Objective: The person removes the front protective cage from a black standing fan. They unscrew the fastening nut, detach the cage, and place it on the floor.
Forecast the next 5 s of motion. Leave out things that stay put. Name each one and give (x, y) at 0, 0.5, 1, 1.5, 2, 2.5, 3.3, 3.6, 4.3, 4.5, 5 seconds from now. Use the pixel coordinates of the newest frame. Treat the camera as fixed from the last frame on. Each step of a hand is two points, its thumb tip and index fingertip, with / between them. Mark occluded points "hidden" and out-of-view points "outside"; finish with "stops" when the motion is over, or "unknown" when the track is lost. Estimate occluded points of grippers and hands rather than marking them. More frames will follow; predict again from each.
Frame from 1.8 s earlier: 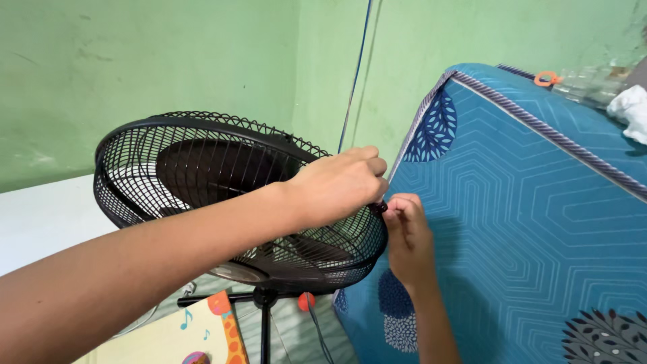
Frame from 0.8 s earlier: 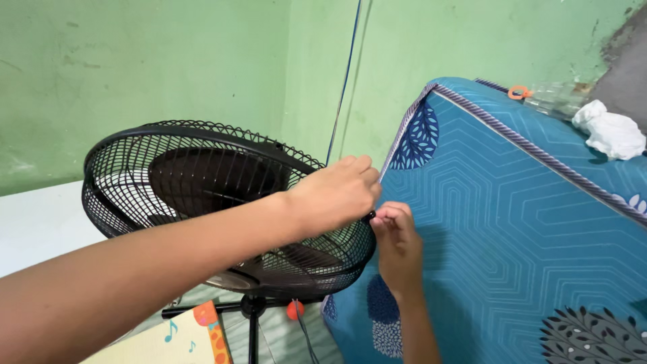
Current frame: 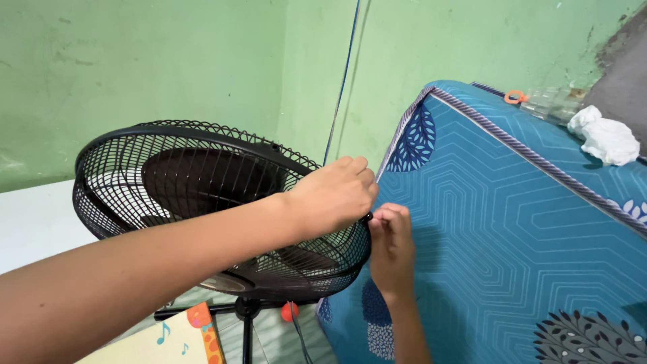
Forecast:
left hand: (355, 205)/(358, 194) (347, 205)/(354, 198) (346, 209)/(351, 205) (353, 210)/(359, 203) (355, 209)/(361, 204) (354, 211)/(360, 203) (350, 210)/(355, 203) (338, 204)/(347, 200) (348, 208)/(352, 200) (341, 208)/(348, 201) (343, 209)/(346, 202)

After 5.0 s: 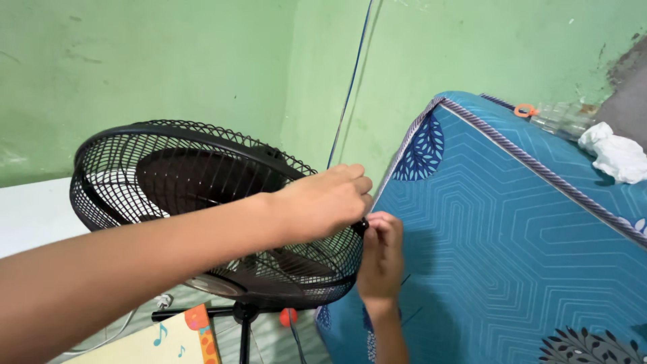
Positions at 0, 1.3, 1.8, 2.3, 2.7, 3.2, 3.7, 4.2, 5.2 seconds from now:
left hand: (347, 215)/(350, 208) (347, 213)/(352, 205) (348, 208)/(348, 197) (347, 212)/(343, 206) (352, 213)/(345, 206) (361, 215)/(354, 204) (352, 224)/(348, 215) (349, 215)/(346, 208) (346, 212)/(347, 205)
right hand: (370, 229)/(367, 226) (367, 230)/(370, 225) (366, 219)/(364, 215) (357, 227)/(356, 217) (359, 226)/(360, 221) (365, 222)/(368, 217) (366, 222)/(366, 218) stops

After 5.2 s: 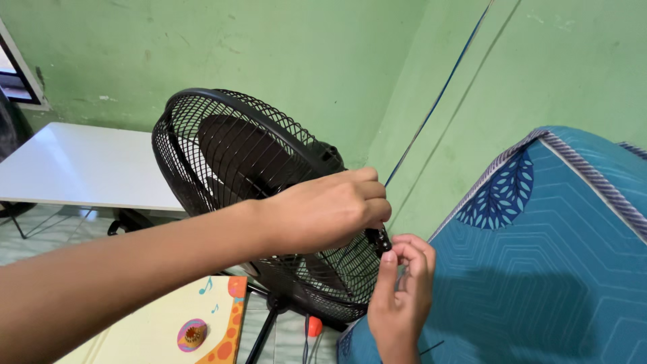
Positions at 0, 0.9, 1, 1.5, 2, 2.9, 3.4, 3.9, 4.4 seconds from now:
left hand: (366, 228)/(371, 220) (376, 239)/(371, 225) (377, 235)/(373, 220) (361, 235)/(366, 226) (377, 234)/(375, 224) (388, 235)/(374, 221) (368, 231)/(375, 226) (368, 225)/(371, 216) (369, 225)/(371, 217)

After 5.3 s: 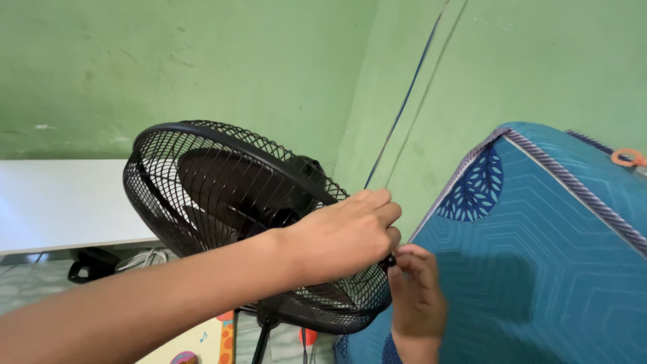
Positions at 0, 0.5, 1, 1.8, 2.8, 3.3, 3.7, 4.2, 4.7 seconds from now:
small fan cage fastening nut and screw: (391, 260) (382, 259) (372, 257) (382, 259) hidden hidden hidden hidden hidden
left hand: (372, 248)/(374, 240) (359, 249)/(365, 246) (346, 237)/(355, 241) (374, 239)/(376, 231) (361, 245)/(362, 245) (382, 254)/(386, 247) (372, 263)/(384, 259) (365, 286)/(383, 284) (349, 291)/(371, 295)
right hand: (392, 269)/(395, 261) (389, 267)/(387, 252) (379, 268)/(375, 262) (389, 270)/(389, 255) (387, 264)/(386, 247) (396, 277)/(398, 265) (382, 287)/(391, 266) (363, 284)/(377, 265) (388, 321)/(399, 303)

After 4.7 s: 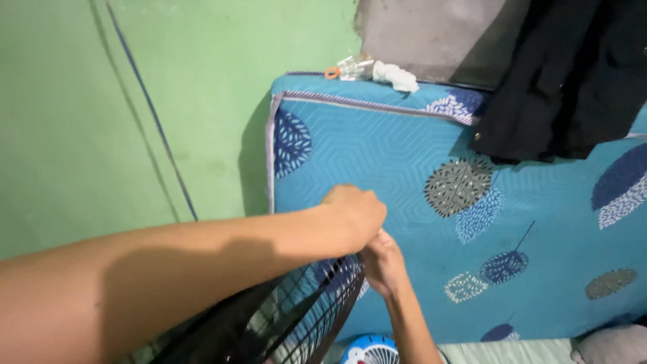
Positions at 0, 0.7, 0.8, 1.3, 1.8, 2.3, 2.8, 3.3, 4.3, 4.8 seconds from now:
left hand: (359, 234)/(362, 225) (365, 241)/(362, 230) (358, 242)/(360, 236) (337, 239)/(343, 238) (341, 234)/(338, 239) (352, 234)/(346, 230) (354, 242)/(344, 236) (349, 236)/(342, 231) (354, 220)/(347, 213) (369, 219)/(358, 213)
right hand: (364, 233)/(354, 224) (364, 234)/(355, 221) (362, 241)/(354, 229) (353, 255)/(345, 244) (353, 247)/(343, 236) (353, 247)/(345, 239) (353, 236)/(345, 235) (353, 242)/(345, 240) (355, 239)/(349, 236) (358, 231)/(353, 238)

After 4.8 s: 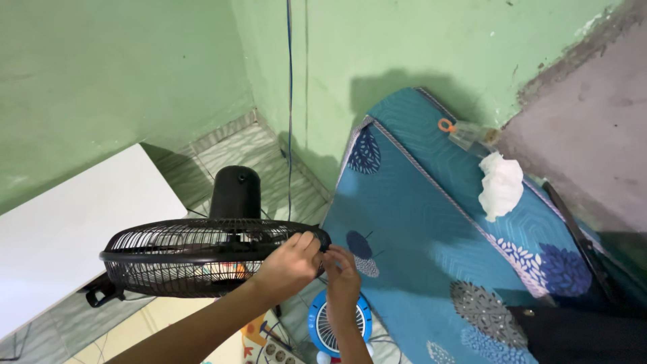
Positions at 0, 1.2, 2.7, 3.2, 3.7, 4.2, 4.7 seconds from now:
left hand: (308, 268)/(307, 258) (306, 267)/(307, 252) (306, 270)/(310, 258) (309, 265)/(313, 253) (308, 265)/(316, 248) (303, 271)/(311, 258) (307, 259)/(314, 247)

